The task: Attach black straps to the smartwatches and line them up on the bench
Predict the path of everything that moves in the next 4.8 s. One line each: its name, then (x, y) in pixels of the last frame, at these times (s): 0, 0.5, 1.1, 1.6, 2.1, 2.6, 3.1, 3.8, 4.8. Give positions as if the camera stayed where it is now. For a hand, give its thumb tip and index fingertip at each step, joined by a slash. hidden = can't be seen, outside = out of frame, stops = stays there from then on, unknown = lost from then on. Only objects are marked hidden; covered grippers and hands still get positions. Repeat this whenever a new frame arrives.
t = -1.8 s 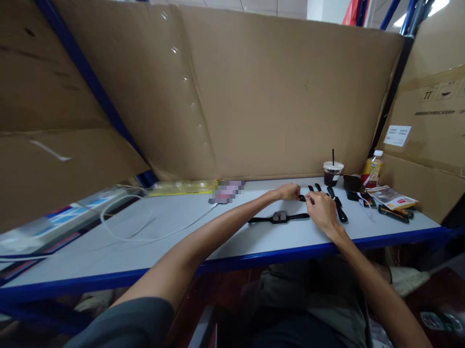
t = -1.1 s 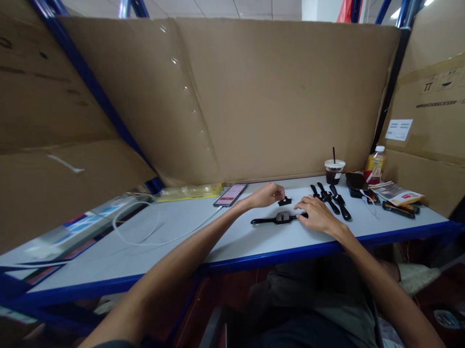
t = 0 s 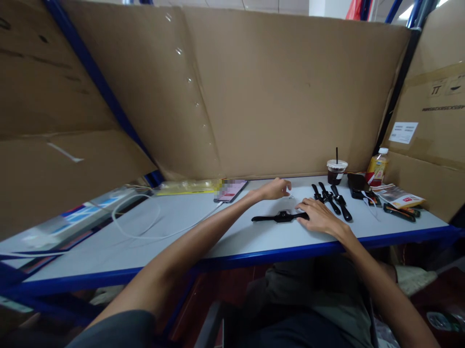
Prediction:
left hand: (287, 195)/(290, 192) (285, 198)/(288, 199) (281, 205)/(282, 207) (281, 204)/(282, 206) (283, 210)/(285, 213) (283, 210)/(285, 214) (282, 209)/(285, 212) stops

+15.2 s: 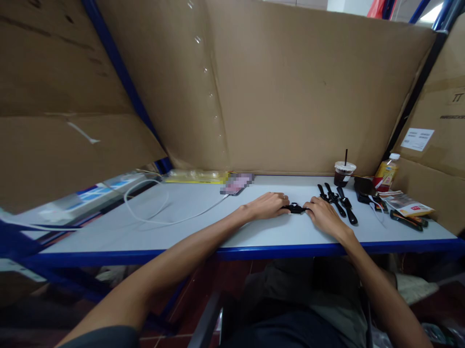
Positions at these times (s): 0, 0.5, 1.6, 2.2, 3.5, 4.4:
left hand: (289, 211)/(285, 210) (289, 211)/(285, 210) (289, 209)/(294, 211) (288, 207)/(296, 212) (294, 216)/(280, 214) (296, 212)/(294, 211)

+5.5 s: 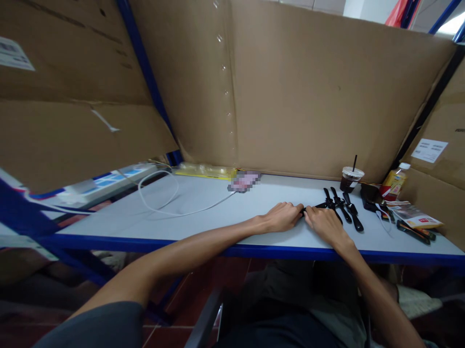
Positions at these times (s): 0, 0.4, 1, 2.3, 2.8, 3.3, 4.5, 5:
black smartwatch with straps: (304, 212) (304, 211) (303, 207) (302, 209) (302, 208) (304, 208) (298, 197) (295, 190)
black smartwatch with straps: (330, 202) (330, 202) (330, 202) (330, 202) (330, 202) (330, 202) (316, 201) (305, 196)
black smartwatch with straps: (339, 201) (339, 201) (339, 201) (339, 201) (339, 201) (339, 201) (323, 197) (314, 194)
black smartwatch with straps: (352, 209) (352, 209) (352, 209) (352, 209) (352, 209) (352, 209) (329, 203) (318, 199)
left hand: (300, 215)/(299, 214) (299, 215)/(299, 214) (299, 211)/(302, 205) (297, 212)/(299, 207) (297, 212)/(299, 207) (299, 211)/(301, 205) (296, 204)/(297, 195) (300, 208)/(306, 198)

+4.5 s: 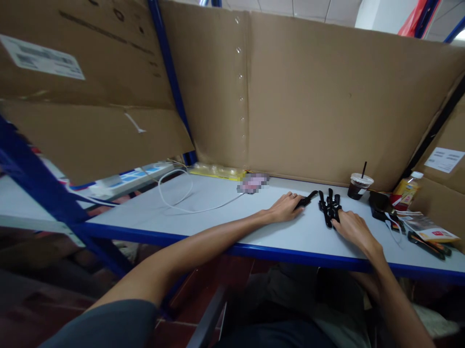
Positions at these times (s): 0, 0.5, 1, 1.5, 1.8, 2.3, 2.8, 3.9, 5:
black smartwatch with straps: (304, 201) (302, 194) (298, 194) (293, 188) stops
black smartwatch with straps: (323, 206) (312, 200) (309, 195) (301, 190) stops
black smartwatch with straps: (330, 203) (321, 199) (325, 198) stops
black smartwatch with straps: (336, 209) (325, 204) (338, 212) (331, 215) (330, 216) (306, 217) (308, 219) (324, 213) (318, 215)
left hand: (302, 209)/(304, 200) (307, 213)/(313, 203) (307, 215)/(314, 211) (299, 201)/(304, 198) (304, 207)/(309, 203) (307, 215)/(307, 210) (309, 217)/(304, 215) (325, 212)/(319, 210) (321, 214)/(313, 212)
right hand: (334, 219)/(338, 222) (315, 219)/(314, 213) (337, 229)/(335, 231) (348, 221)/(347, 215) (333, 222)/(338, 225) (316, 224)/(312, 220) (323, 222)/(315, 219) (334, 214)/(331, 213) (329, 215)/(326, 215)

